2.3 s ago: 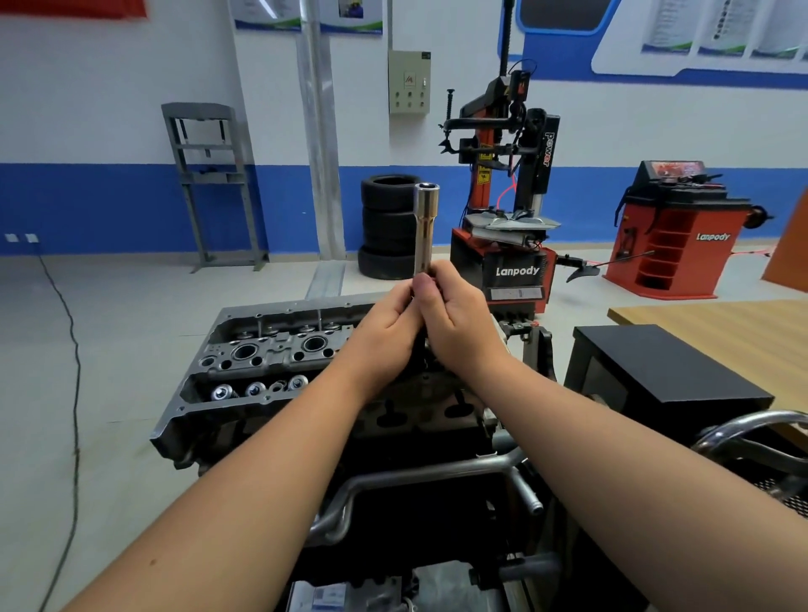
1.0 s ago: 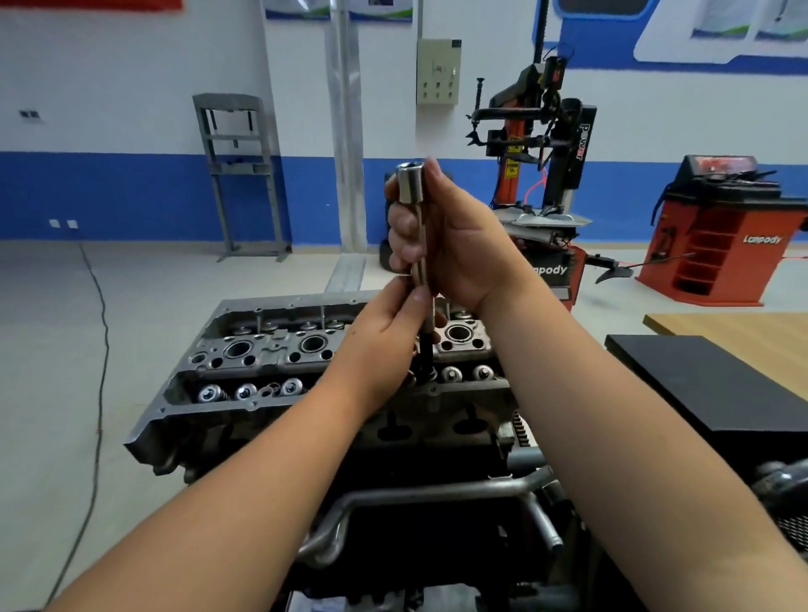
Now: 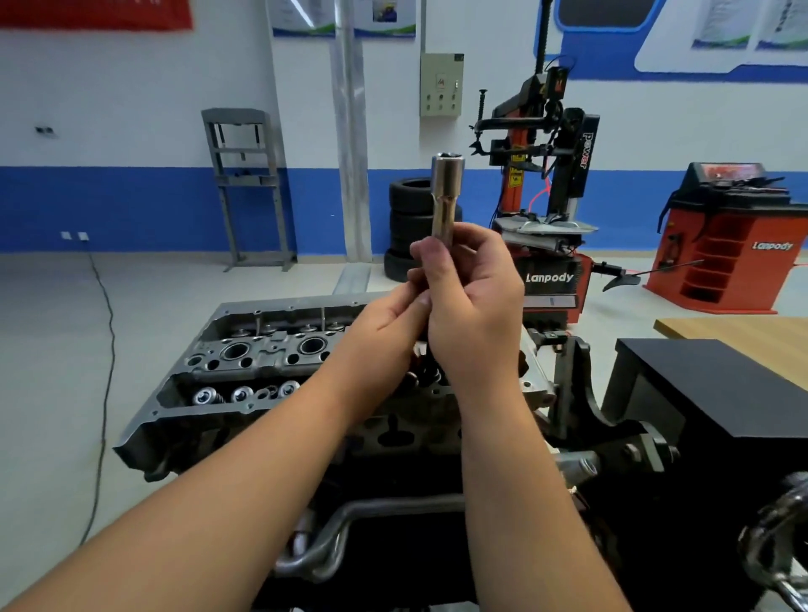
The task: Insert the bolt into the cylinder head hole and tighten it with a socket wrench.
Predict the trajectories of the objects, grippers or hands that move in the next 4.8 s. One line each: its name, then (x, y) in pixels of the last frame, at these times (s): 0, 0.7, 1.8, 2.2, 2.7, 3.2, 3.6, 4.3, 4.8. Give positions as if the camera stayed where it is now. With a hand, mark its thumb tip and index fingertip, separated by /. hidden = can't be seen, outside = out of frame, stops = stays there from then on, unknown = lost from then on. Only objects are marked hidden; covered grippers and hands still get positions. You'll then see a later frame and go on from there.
chrome socket wrench extension with black bit: (441, 246) (437, 254) (428, 265) (433, 260) (428, 264) (430, 264) (439, 264) (428, 266) (428, 266)
left hand: (430, 282)/(457, 279) (437, 283)/(454, 294) (448, 287)/(434, 298) (424, 282)/(446, 300) (427, 286)/(450, 300) (436, 284)/(456, 299) (438, 289)/(458, 298) (438, 288)/(456, 308) (439, 286)/(450, 315)
right hand: (430, 240)/(437, 228) (432, 275)/(442, 257) (410, 160)/(399, 187) (413, 168)/(415, 190) (402, 167)/(407, 192) (414, 167)/(416, 195) (423, 160)/(432, 189) (425, 161)/(409, 197) (424, 163)/(406, 194)

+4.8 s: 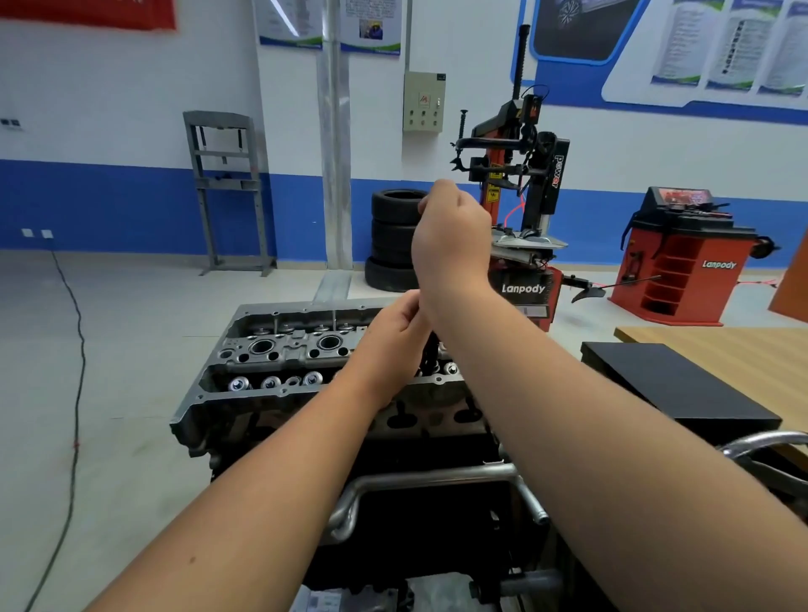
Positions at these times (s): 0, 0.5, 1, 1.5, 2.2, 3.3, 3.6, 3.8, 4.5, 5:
left hand: (444, 294)/(452, 317) (445, 290)/(455, 304) (442, 300)/(455, 315) (442, 294)/(455, 306) (439, 289)/(449, 296) (445, 294)/(450, 302) (433, 293)/(451, 303) (429, 297)/(448, 313) (434, 292)/(450, 299) (436, 293)/(448, 305)
right hand: (436, 197)/(424, 222) (432, 199)/(424, 218) (429, 196)/(423, 218) (421, 194)/(434, 214) (431, 190)/(416, 222) (434, 190)/(436, 221) (415, 193)/(441, 225) (418, 193)/(443, 223) (435, 186)/(449, 215) (408, 178)/(419, 220)

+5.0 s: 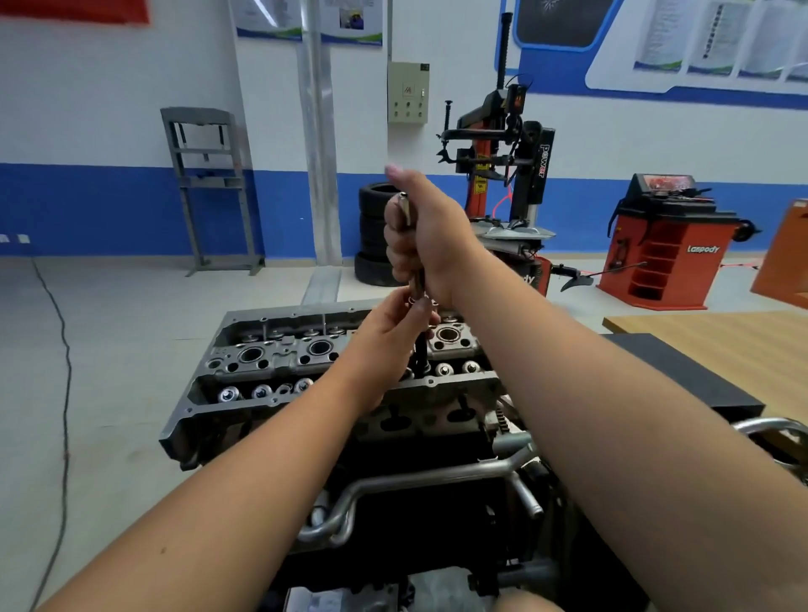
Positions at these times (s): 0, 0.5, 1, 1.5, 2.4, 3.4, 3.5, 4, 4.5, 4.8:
right hand: (392, 181)/(405, 225) (404, 191)/(400, 223) (403, 188)/(406, 219) (404, 184)/(411, 225) (402, 187)/(425, 224) (390, 179)/(401, 218) (390, 180)/(407, 217) (402, 188)/(414, 216) (407, 184)/(412, 225) (415, 191)/(406, 213)

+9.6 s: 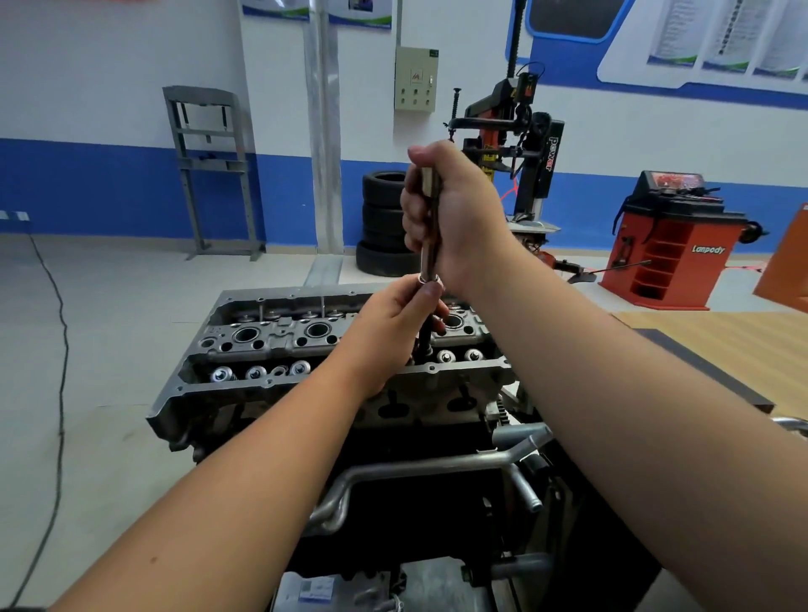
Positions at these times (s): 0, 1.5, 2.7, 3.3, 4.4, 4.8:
left hand: (438, 274)/(451, 296) (423, 268)/(446, 282) (430, 272)/(449, 288) (443, 277)/(433, 286) (440, 280)/(431, 288) (424, 281)/(436, 292)
right hand: (410, 161)/(413, 192) (416, 162)/(422, 190) (421, 159)/(417, 194) (426, 154)/(410, 190) (429, 155)/(412, 182) (416, 154)/(418, 177)

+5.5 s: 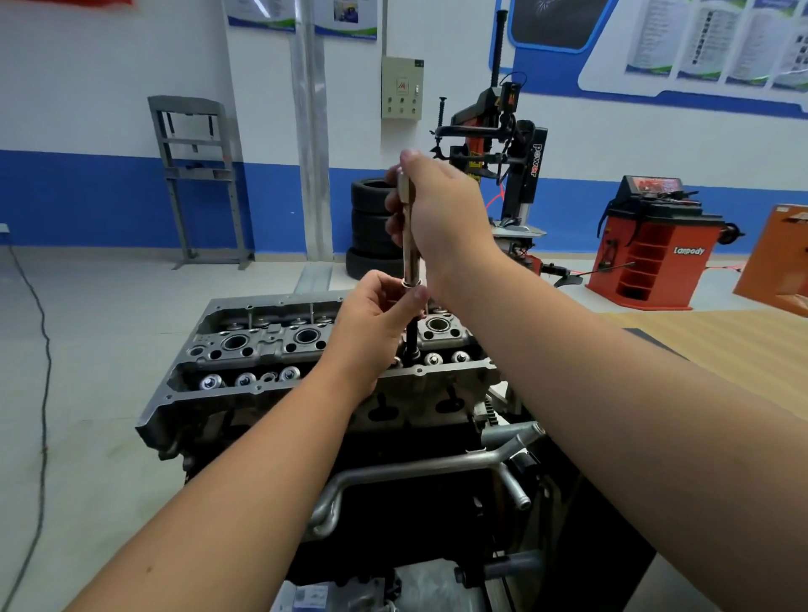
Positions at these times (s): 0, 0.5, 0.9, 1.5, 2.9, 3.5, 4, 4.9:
left hand: (427, 281)/(414, 291) (423, 283)/(416, 295) (409, 281)/(429, 296) (412, 284)/(428, 296) (411, 277)/(433, 285) (413, 281)/(433, 293) (408, 278)/(435, 288) (418, 285)/(421, 290)
right hand: (409, 158)/(390, 187) (412, 154)/(404, 186) (393, 158)/(400, 200) (403, 155)/(406, 185) (435, 146)/(395, 198) (436, 146)/(390, 192) (424, 158)/(392, 198) (414, 161)/(402, 191)

